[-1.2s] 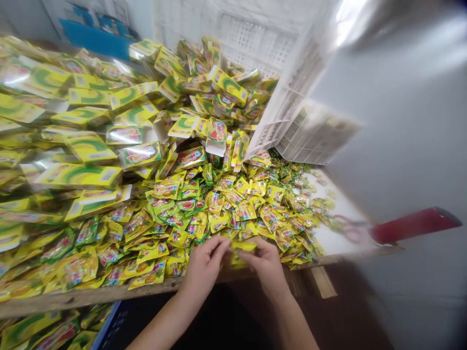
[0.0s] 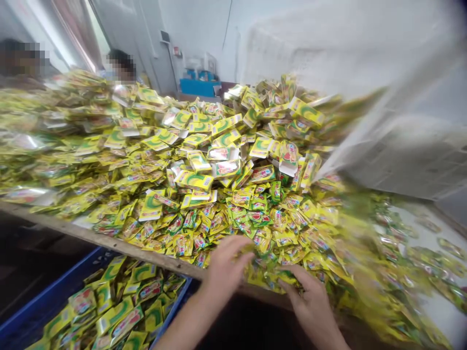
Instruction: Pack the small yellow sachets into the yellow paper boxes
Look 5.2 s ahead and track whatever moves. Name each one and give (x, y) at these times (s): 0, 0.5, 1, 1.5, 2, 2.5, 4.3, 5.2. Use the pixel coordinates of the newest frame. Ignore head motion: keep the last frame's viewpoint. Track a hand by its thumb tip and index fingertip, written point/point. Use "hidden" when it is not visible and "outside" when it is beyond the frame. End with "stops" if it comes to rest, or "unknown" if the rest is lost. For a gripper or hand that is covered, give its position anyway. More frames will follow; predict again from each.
yellow paper box: (194, 180) (194, 178) (259, 277) (262, 324) (258, 343) (260, 343) hidden hidden
bunch of small yellow sachets: (282, 276) (283, 275) (278, 253) (267, 279) (261, 315) hidden hidden hidden
bunch of small yellow sachets: hidden hidden hidden hidden hidden hidden (281, 258) (273, 264)
left hand: (248, 250)/(251, 243) (204, 194)/(203, 185) (259, 267)/(262, 264) (268, 314)/(269, 291) (267, 336)/(266, 306) (258, 320)/(261, 302) (220, 276)/(220, 269) (264, 256)/(264, 253)
right hand: (283, 278)/(279, 272) (286, 283)/(278, 275) (280, 254)/(274, 249) (270, 292)/(271, 290) (254, 338)/(260, 321) (271, 308)/(272, 313) (281, 258)/(282, 257) (274, 260)/(275, 259)

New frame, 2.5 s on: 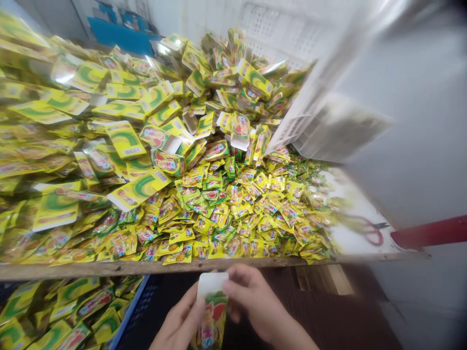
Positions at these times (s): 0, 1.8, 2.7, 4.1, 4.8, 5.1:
yellow paper box: (139, 190) (139, 190) (139, 190) (204, 314) (215, 319) (210, 316)
bunch of small yellow sachets: hidden (236, 231) (226, 240) (222, 269) (217, 302) (209, 301)
left hand: (210, 296)/(216, 277) (168, 268)/(168, 261) (216, 234)/(217, 232) (194, 291)/(196, 296) (227, 317)/(229, 296) (221, 318)/(227, 288)
right hand: (224, 280)/(226, 283) (235, 232)/(237, 230) (227, 236)/(229, 235) (222, 271)/(221, 263) (226, 307)/(221, 313) (219, 298)/(218, 306)

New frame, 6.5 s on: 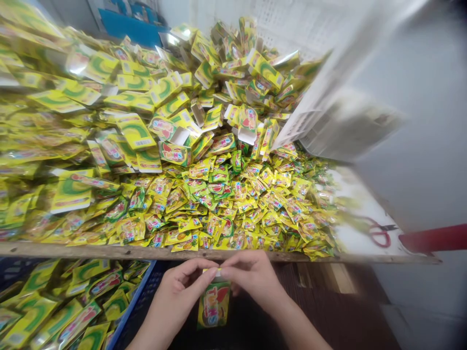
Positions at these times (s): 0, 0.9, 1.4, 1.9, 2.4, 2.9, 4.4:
yellow paper box: (71, 193) (71, 193) (71, 193) (71, 193) (62, 197) hidden (216, 321)
bunch of small yellow sachets: hidden hidden (214, 226) (221, 227) (226, 236) (221, 238) (222, 277)
left hand: (217, 273)/(221, 267) (213, 301)/(225, 278) unknown
right hand: (221, 272)/(220, 274) (228, 301)/(220, 293) (211, 224)/(216, 222) (227, 229)/(220, 224) (242, 247)/(220, 244) (227, 243)/(221, 236) (222, 276)/(219, 278)

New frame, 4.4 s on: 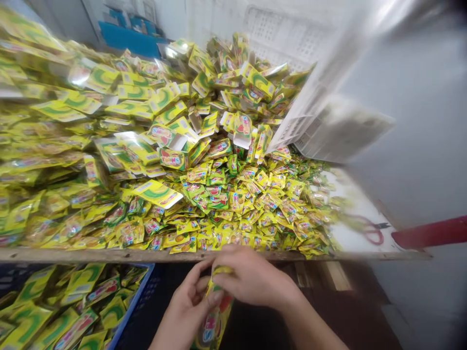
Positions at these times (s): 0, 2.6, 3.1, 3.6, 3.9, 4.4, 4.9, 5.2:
yellow paper box: (213, 317) (220, 310) hidden hidden hidden hidden hidden hidden
yellow paper box: (157, 193) (157, 193) (157, 193) (157, 193) (142, 184) (212, 231) (209, 237) (215, 235)
small green and yellow sachets: hidden hidden hidden (213, 197) (242, 196) (239, 206) (220, 222) (230, 218)
right hand: (219, 275)/(216, 277) (218, 310)/(223, 303) (229, 239)/(228, 247) (214, 201)/(222, 193) (244, 197)/(245, 195) (244, 203)/(239, 190) (230, 228)/(219, 219) (234, 218)/(231, 210)

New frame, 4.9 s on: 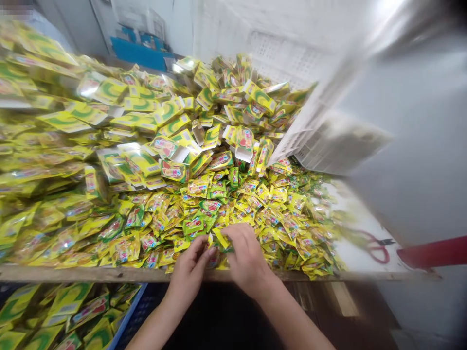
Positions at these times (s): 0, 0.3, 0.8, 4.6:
small green and yellow sachets: (223, 239) (234, 235) (222, 239) hidden
left hand: (216, 247)/(218, 241) (216, 247)/(219, 238) (223, 252)/(223, 238) (152, 260)/(155, 249)
right hand: (233, 245)/(223, 236) (237, 235)/(235, 227) (229, 243)/(219, 233) (229, 255)/(228, 255)

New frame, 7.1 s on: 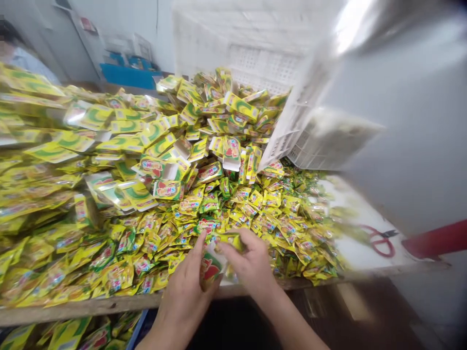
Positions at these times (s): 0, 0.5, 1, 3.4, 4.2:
yellow paper box: (212, 266) (219, 320) outside hidden hidden
yellow paper box: (136, 193) (136, 193) (136, 193) (136, 193) (145, 207)
bunch of small yellow sachets: (230, 241) (226, 276) hidden hidden hidden
small yellow sachet: hidden hidden hidden (210, 254) (228, 252)
left hand: (212, 268)/(205, 233) (227, 300)/(219, 278) (199, 321)/(212, 307) (63, 266)/(74, 251) (141, 204)/(137, 196)
right hand: (225, 244)/(227, 243) (228, 279)/(222, 267) (223, 311)/(222, 303) (209, 256)/(214, 242) (226, 248)/(230, 242)

